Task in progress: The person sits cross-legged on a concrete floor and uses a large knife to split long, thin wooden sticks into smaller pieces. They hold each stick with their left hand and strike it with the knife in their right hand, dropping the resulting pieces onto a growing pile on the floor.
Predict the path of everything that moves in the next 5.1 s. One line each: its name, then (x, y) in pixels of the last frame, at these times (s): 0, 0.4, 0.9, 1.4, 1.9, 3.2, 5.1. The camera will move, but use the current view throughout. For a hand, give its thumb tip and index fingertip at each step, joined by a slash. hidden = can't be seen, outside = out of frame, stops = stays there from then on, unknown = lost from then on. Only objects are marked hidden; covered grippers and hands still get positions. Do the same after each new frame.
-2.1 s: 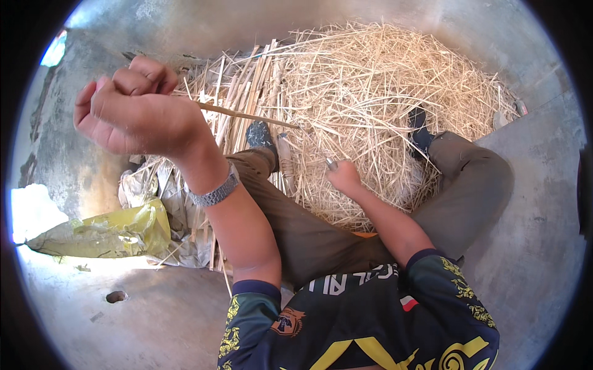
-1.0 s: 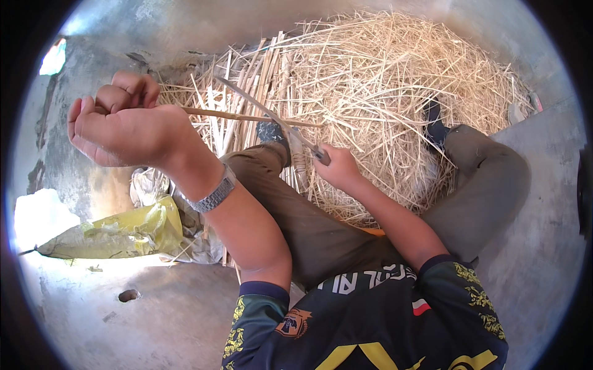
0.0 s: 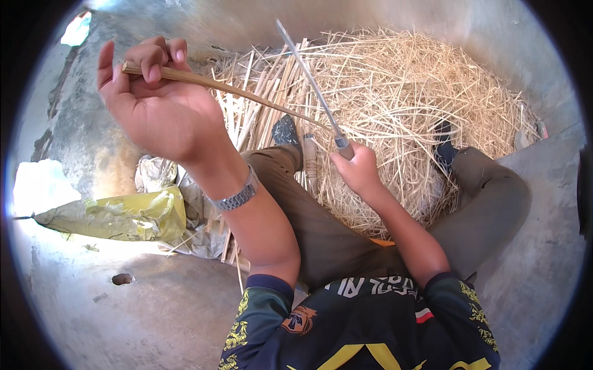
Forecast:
large knife: (318, 95) (362, 75) (348, 130) (333, 127) (356, 122) (358, 121) (342, 142)
thin bamboo stick: (232, 91) (252, 121) (264, 130) (262, 127) (282, 124) (309, 96) (289, 95)
left hand: (117, 77)/(114, 48) (105, 66)/(62, 96) (99, 85)/(78, 112) (98, 93)/(91, 116) (115, 80)/(103, 108) (187, 10)/(161, 25) (176, 20)/(162, 21)
right hand: (334, 154)/(342, 161) (355, 152)/(360, 161) (365, 208)/(369, 212) (354, 217)/(363, 224) (362, 220)/(366, 221) (365, 199)/(374, 207) (358, 196)/(367, 203)

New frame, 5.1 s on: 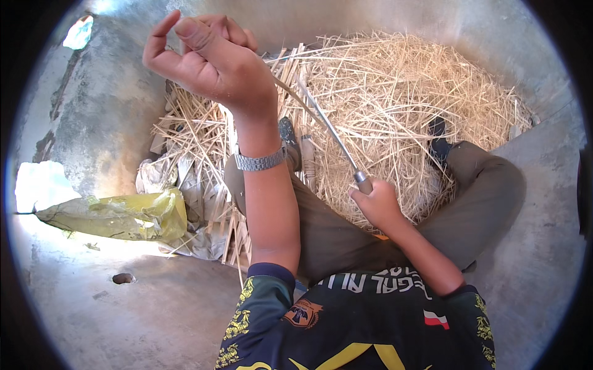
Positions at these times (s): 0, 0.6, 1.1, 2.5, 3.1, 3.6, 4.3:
large knife: (337, 139) (320, 116) (354, 158) (342, 88) (324, 144) (333, 139) (334, 140)
thin bamboo stick: (284, 86) (261, 90) (262, 87) (304, 98) hidden hidden (287, 115)
left hand: (188, 20)/(173, 21) (154, 45)/(156, 38) (197, 14)/(152, 40) (211, 14)/(228, 12) (203, 18)/(219, 17) (216, 14)/(230, 11) (203, 23)/(248, 31)
right hand: (354, 191)/(363, 197) (343, 178)/(349, 182) (364, 185)/(367, 189) (350, 168)/(356, 177) (351, 180)/(356, 186) (349, 180)/(355, 185) (345, 186)/(356, 195)

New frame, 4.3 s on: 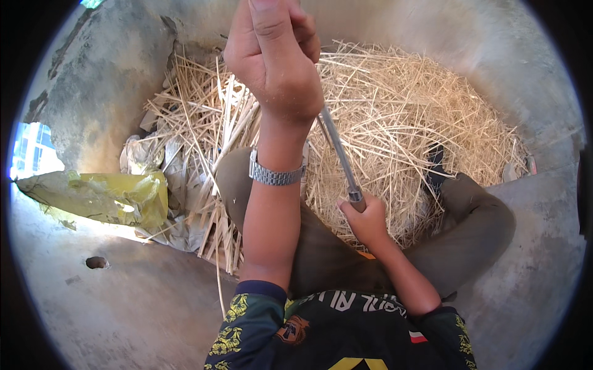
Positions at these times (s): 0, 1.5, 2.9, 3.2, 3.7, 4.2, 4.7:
large knife: (339, 151) (339, 174) (352, 138) (344, 172) stops
thin bamboo stick: (322, 128) (327, 92) (282, 95) (264, 95) (243, 105) (243, 102) (115, 128)
left hand: outside/(298, 17) outside/(258, 19) (181, 14)/(202, 21) (131, 16)/(163, 14) (92, 92)/(118, 74) (109, 82)/(134, 63) (67, 277)/(60, 245)
right hand: (342, 201)/(352, 211) (339, 196)/(341, 196) (348, 183)/(349, 190) (344, 203)/(347, 206) stops

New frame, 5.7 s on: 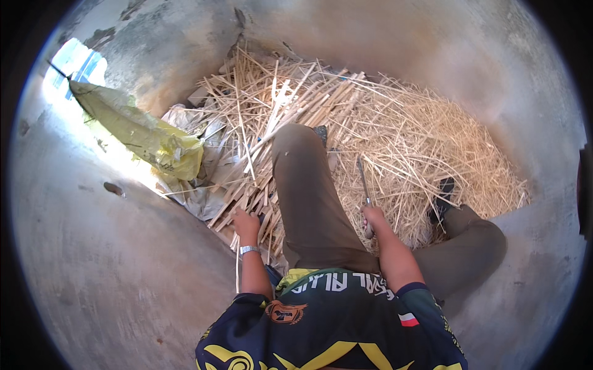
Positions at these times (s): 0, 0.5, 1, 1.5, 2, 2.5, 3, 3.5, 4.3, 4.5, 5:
large knife: (364, 187) (366, 186) (364, 188) (366, 188) (367, 189) (367, 192) (366, 190) (368, 191) (373, 208) (369, 196) (371, 201)
long narrow bamboo strip: (237, 264) (241, 227) (232, 210) (224, 200) (189, 194) (162, 143) (163, 70) (189, 94) hidden hidden hidden
left hand: (252, 213)/(242, 210) (242, 211)/(243, 216) (234, 212)/(232, 211) (225, 207)/(224, 207) (165, 212)/(163, 211) (140, 142)/(146, 132) (149, 73)/(155, 66) (229, 116)/(227, 104) (249, 175)/(249, 181) (251, 172)/(255, 175) (231, 205)/(237, 209)
right hand: (360, 209)/(363, 214) (362, 211)/(364, 214) (362, 212)/(364, 215) (364, 214)/(366, 217) (364, 215)/(367, 219) (365, 216)/(368, 220) (364, 216)/(366, 219) (366, 218)/(368, 222) stops

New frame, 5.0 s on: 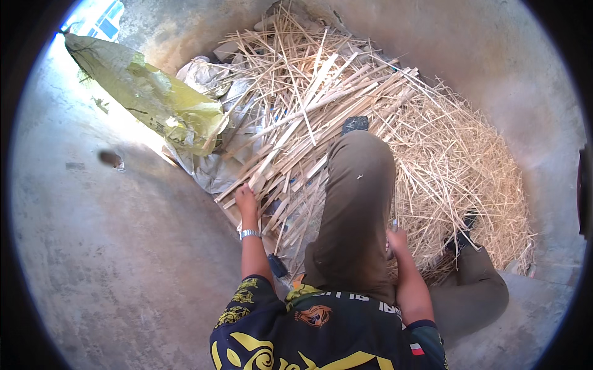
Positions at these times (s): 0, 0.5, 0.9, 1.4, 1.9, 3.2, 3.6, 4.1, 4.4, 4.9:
large knife: (395, 211) (396, 216) (396, 219) (395, 219) (396, 220) (393, 199) (389, 194) stops
wide bamboo slat: (289, 132) (285, 141) (284, 139) (285, 140) (284, 150) (206, 155) (158, 58) (135, 28) (191, 8) (313, 25)
left hand: (246, 182)/(251, 187) (239, 204)/(245, 206) (215, 219)/(221, 216) (252, 187)/(247, 190) (252, 215)/(250, 223) (124, 202)/(118, 206) unknown
right hand: (387, 229)/(387, 234) (388, 229)/(389, 232) (387, 227)/(388, 230) (387, 228)/(389, 232) (387, 228)/(388, 231) (383, 225)/(385, 228) (380, 221)/(382, 224) (381, 220)/(381, 223) stops

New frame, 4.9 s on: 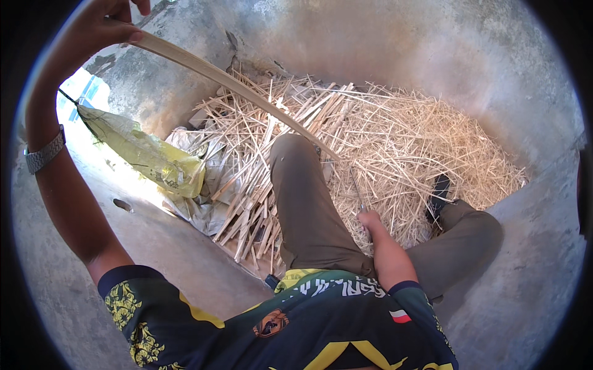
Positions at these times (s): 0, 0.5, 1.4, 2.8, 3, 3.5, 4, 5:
large knife: (359, 194) (355, 192) (355, 192) (356, 196) (357, 194) (363, 198) (391, 167) (385, 172)
wide bamboo slat: (232, 83) (232, 90) (225, 101) hidden (257, 59) (279, 100) (274, 100) (341, 84)
left hand: (130, 33)/(136, 25) (126, 60)/(152, 29) (300, 121)/(300, 118) unknown
right hand: (359, 216)/(362, 220) (358, 215)/(363, 218) (354, 217)/(355, 219) (350, 217)/(353, 221) (356, 216)/(359, 221) (363, 211)/(366, 214) (402, 216)/(413, 222) (378, 211)/(386, 218)

